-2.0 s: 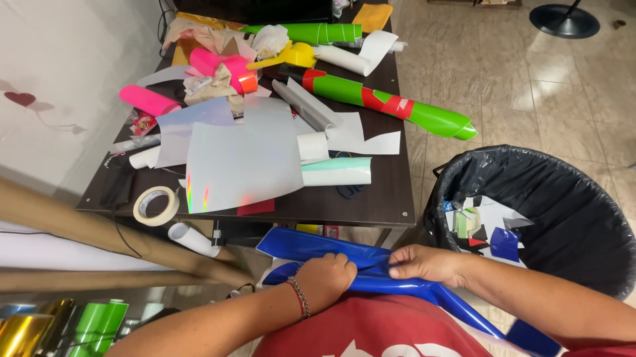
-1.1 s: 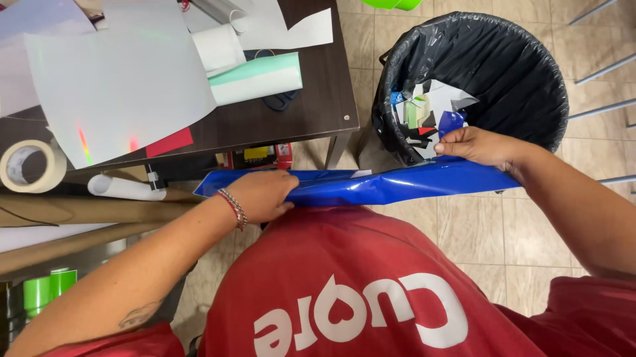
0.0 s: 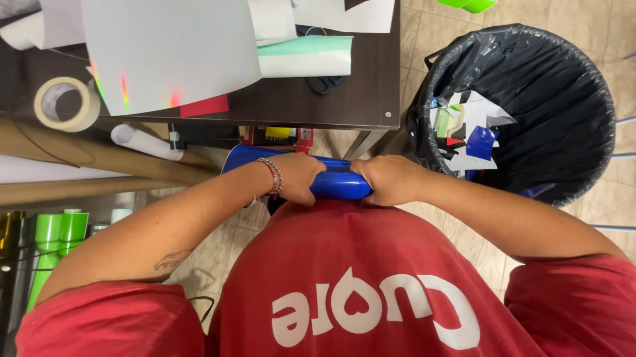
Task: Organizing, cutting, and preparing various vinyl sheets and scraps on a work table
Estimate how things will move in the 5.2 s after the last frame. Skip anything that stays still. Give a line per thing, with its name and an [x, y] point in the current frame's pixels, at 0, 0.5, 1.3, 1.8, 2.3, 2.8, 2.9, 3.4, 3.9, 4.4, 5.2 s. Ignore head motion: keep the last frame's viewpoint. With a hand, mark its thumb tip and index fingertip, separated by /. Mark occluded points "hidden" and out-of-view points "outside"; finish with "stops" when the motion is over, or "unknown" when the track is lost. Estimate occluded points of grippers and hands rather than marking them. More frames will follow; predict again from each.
large blue vinyl sheet: [341, 182] [334, 185] [336, 191] [338, 192] [340, 190] [341, 180] [341, 183] [347, 188] [351, 188] [346, 192] [371, 167]
left hand: [313, 203]/[318, 184] [303, 206]/[313, 187] [308, 210]/[321, 190] [310, 214]/[323, 197] [310, 207]/[317, 198] [322, 209]/[328, 186] [318, 207]/[326, 185] [315, 194]/[330, 179] [330, 183]/[331, 182] [321, 187]/[320, 191] [291, 178]/[298, 174]
right hand: [364, 202]/[356, 177] [364, 196]/[355, 167] [361, 194]/[356, 176] [367, 196]/[360, 182] [366, 192]/[367, 180] [371, 172]/[367, 167] [371, 180]/[367, 167] [368, 212]/[369, 195] [366, 211]/[369, 207] [387, 202]/[399, 209] [510, 127]/[514, 138]

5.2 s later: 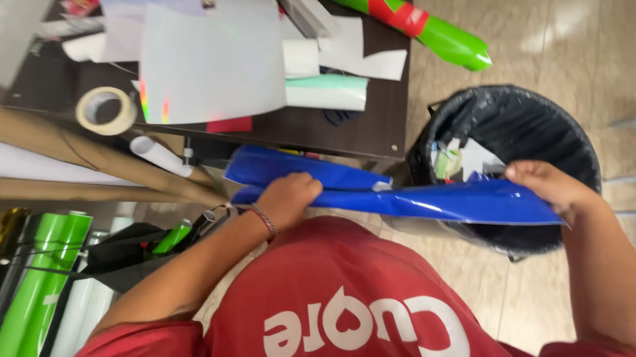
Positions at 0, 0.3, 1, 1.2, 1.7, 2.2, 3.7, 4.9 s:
large blue vinyl sheet: [378, 196] [380, 196] [349, 210] [347, 211] [318, 206] [199, 156] [226, 70] [244, 100]
dark-handled scissors: [339, 116] [339, 116] [339, 116] [339, 116] [339, 116] hidden [336, 80] [329, 102]
left hand: [302, 200]/[309, 196] [282, 200]/[293, 196] [326, 210]/[335, 201] [319, 221]/[325, 201] [303, 225]/[299, 207] [216, 135]/[239, 96] [250, 54]/[274, 23] [265, 97]/[290, 86]
right hand: [507, 172]/[510, 183] [517, 168]/[516, 164] [364, 237]/[359, 203] [369, 242]/[366, 201] [333, 138]/[332, 130] [340, 111]/[344, 101] [340, 97]/[329, 82] [322, 112]/[321, 107]

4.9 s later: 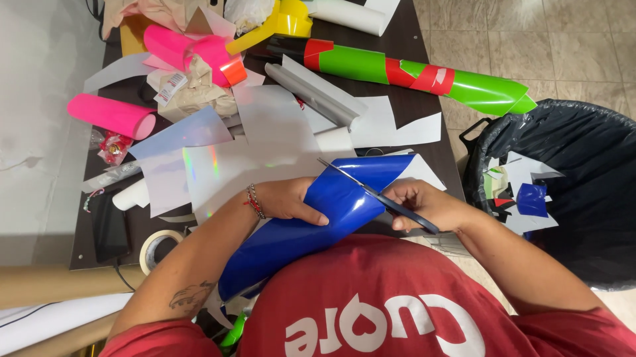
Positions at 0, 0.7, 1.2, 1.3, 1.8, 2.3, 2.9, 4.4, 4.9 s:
large blue vinyl sheet: [303, 230] [301, 227] [295, 241] [290, 248] [300, 293] outside outside outside [392, 330]
dark-handled scissors: [383, 199] [381, 116] [382, 125] stops
small blue vinyl scrap with white backing: hidden [394, 170] [380, 175] [396, 172] [359, 233] outside hidden hidden hidden
left hand: [325, 224]/[343, 199] [291, 264]/[322, 244] [287, 279]/[315, 262] [286, 306]/[320, 280] [330, 327]/[325, 349] outside outside outside [315, 337]/[315, 338]
right hand: [390, 229]/[381, 214] [398, 132]/[402, 117] [373, 153]/[363, 144] [400, 147]/[391, 140] [405, 281]/[411, 264] outside outside outside [468, 348]/[457, 328]

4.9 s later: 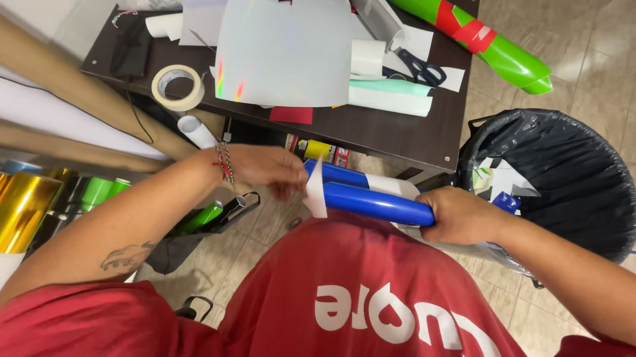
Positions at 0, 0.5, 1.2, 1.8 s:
large blue vinyl sheet: [368, 198] [392, 216] [386, 227] [386, 236]
left hand: [303, 176]/[299, 183] [381, 233]/[393, 201] [371, 242]/[374, 222] [362, 247]/[373, 230]
right hand: [425, 233]/[420, 223] [402, 241]/[395, 229] [402, 246]/[392, 229] [407, 253]/[404, 248]

